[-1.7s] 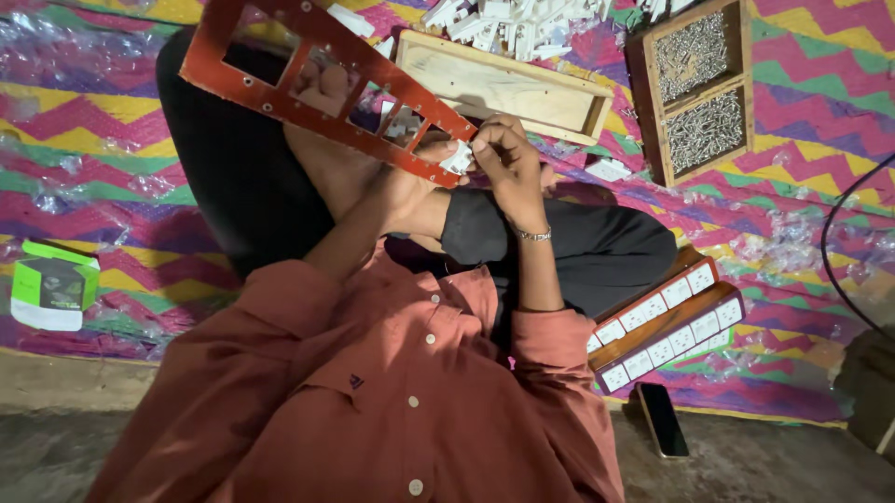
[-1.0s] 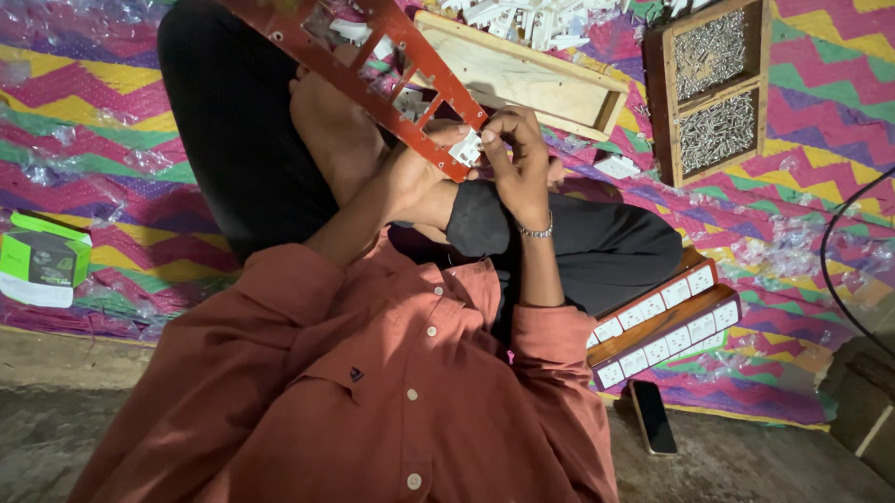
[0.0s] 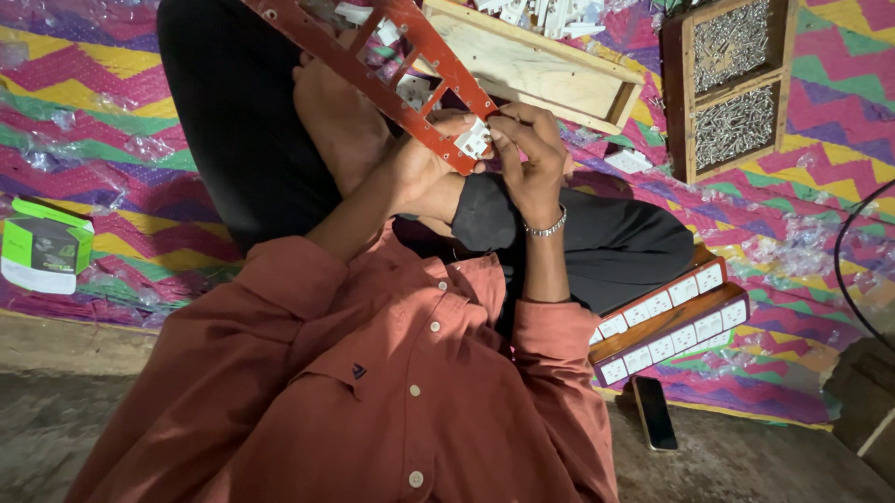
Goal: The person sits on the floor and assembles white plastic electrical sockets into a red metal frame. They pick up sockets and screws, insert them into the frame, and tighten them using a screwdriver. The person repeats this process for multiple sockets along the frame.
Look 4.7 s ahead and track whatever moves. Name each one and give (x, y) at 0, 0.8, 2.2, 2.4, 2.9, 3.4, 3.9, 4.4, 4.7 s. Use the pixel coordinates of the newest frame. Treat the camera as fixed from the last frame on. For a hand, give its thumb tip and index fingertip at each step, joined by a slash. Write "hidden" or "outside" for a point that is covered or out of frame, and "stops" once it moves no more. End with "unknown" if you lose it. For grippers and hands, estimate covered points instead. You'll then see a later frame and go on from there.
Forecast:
right hand: (493, 130)/(493, 119) (500, 129)/(500, 120) (499, 144)/(499, 128) (494, 142)/(495, 130) (493, 143)/(492, 138) (490, 142)/(494, 130) (488, 141)/(487, 136) (486, 144)/(490, 130) (488, 144)/(495, 125)

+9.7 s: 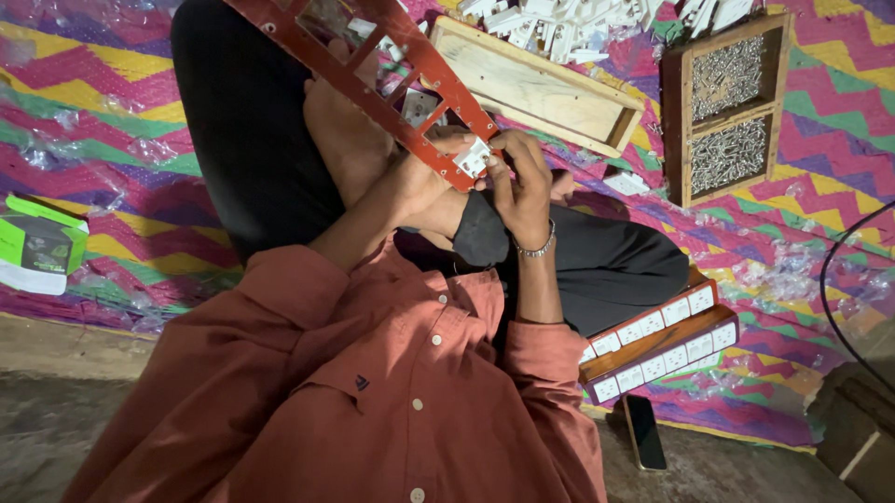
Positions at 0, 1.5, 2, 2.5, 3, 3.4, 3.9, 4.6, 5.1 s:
red metal frame with cutouts: (378, 64) (382, 67) (373, 67) (357, 69) (365, 68) (357, 70) (375, 67) (404, 73) (425, 81)
right hand: (492, 157)/(497, 144) (489, 158)/(495, 141) (493, 151)/(503, 139) (492, 148)/(494, 147) (493, 150)/(498, 138) (492, 149)/(497, 143) (488, 154)/(492, 141) (501, 164)/(519, 162) (494, 170)/(495, 162)

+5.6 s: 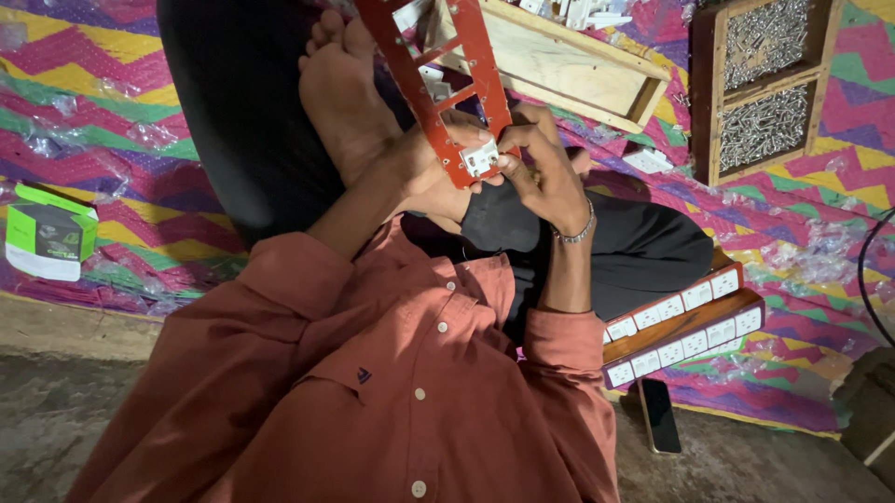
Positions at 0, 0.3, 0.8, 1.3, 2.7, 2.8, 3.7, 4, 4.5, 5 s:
red metal frame with cutouts: (436, 59) (434, 61) (418, 56) (517, 185) (568, 195) (571, 196) (571, 85) (569, 58) (575, 67) (563, 61)
white plastic socket: (480, 158) (478, 157) (476, 149) (463, 104) (484, 137) (482, 140) (456, 98) (465, 103) (463, 101) (456, 98)
small metal screw: hidden hidden hidden hidden hidden hidden hidden hidden (495, 130) (456, 132)
left hand: (482, 134)/(496, 143) (477, 134)/(501, 140) (473, 125)/(498, 132) (480, 120)/(487, 74) (504, 133)/(501, 110) (499, 140)/(494, 113) (463, 84)/(461, 69) (469, 87)/(473, 52) (473, 89)/(482, 55) (464, 89)/(469, 56)
right hand: (498, 159)/(506, 147) (500, 156)/(517, 147) (499, 152)/(503, 139) (697, 119)/(707, 105) (771, 52)/(773, 48) (768, 50)/(772, 47) (766, 53)/(777, 45) (788, 52)/(799, 39) (504, 139)/(505, 121) (459, 137)/(465, 133)

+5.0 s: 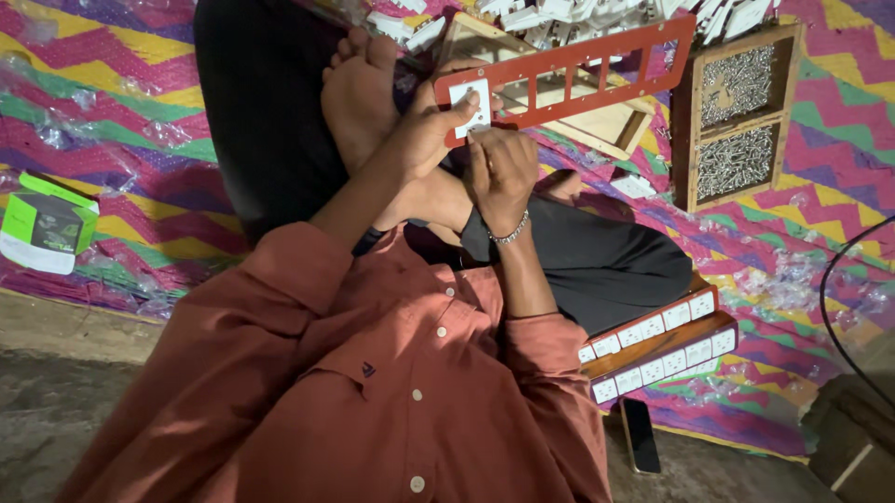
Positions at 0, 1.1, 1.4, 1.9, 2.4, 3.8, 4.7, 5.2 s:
red metal frame with cutouts: (566, 81) (563, 90) (568, 87) (618, 108) (611, 120) (579, 56) (584, 57) (585, 52)
white plastic socket: (470, 108) (476, 115) (475, 114) (497, 120) (524, 139) (508, 127) stops
left hand: (478, 99)/(483, 71) (483, 107)/(490, 78) (479, 100)/(493, 79) (500, 117)/(483, 58) (502, 150)/(519, 129) (494, 134)/(500, 116) (499, 136)/(506, 119) (499, 135)/(507, 117)
right hand: (472, 140)/(478, 137) (475, 132)/(489, 142) (469, 137)/(519, 122) (580, 126)/(571, 122) (591, 138)/(587, 122) (723, 87)/(727, 83) (725, 73)/(730, 69) (721, 74)/(723, 70)

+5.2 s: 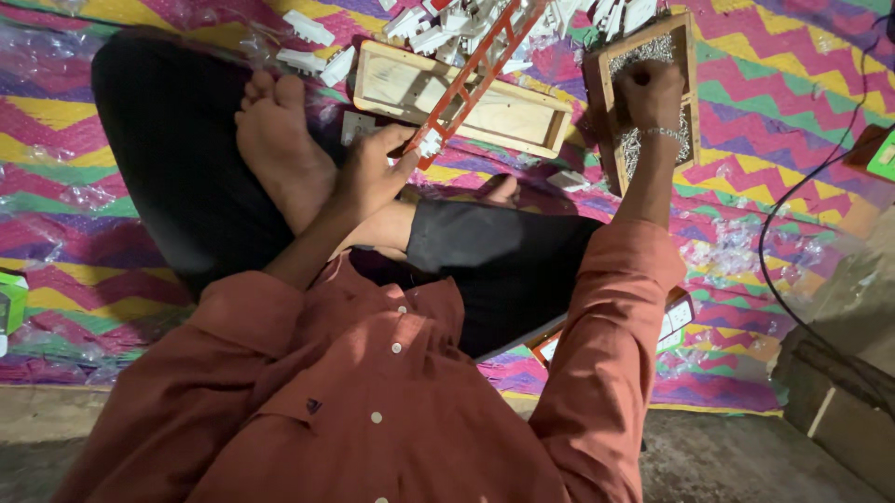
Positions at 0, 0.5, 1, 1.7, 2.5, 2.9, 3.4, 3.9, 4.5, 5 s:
right hand: (618, 67)/(620, 63) (534, 116)/(537, 105) (427, 154)/(427, 145) (421, 158)/(422, 148) (420, 153)/(422, 144) (425, 151)/(428, 142) (419, 147)/(429, 139) (417, 144)/(427, 141) (428, 138)/(432, 136) (425, 146)/(437, 142)

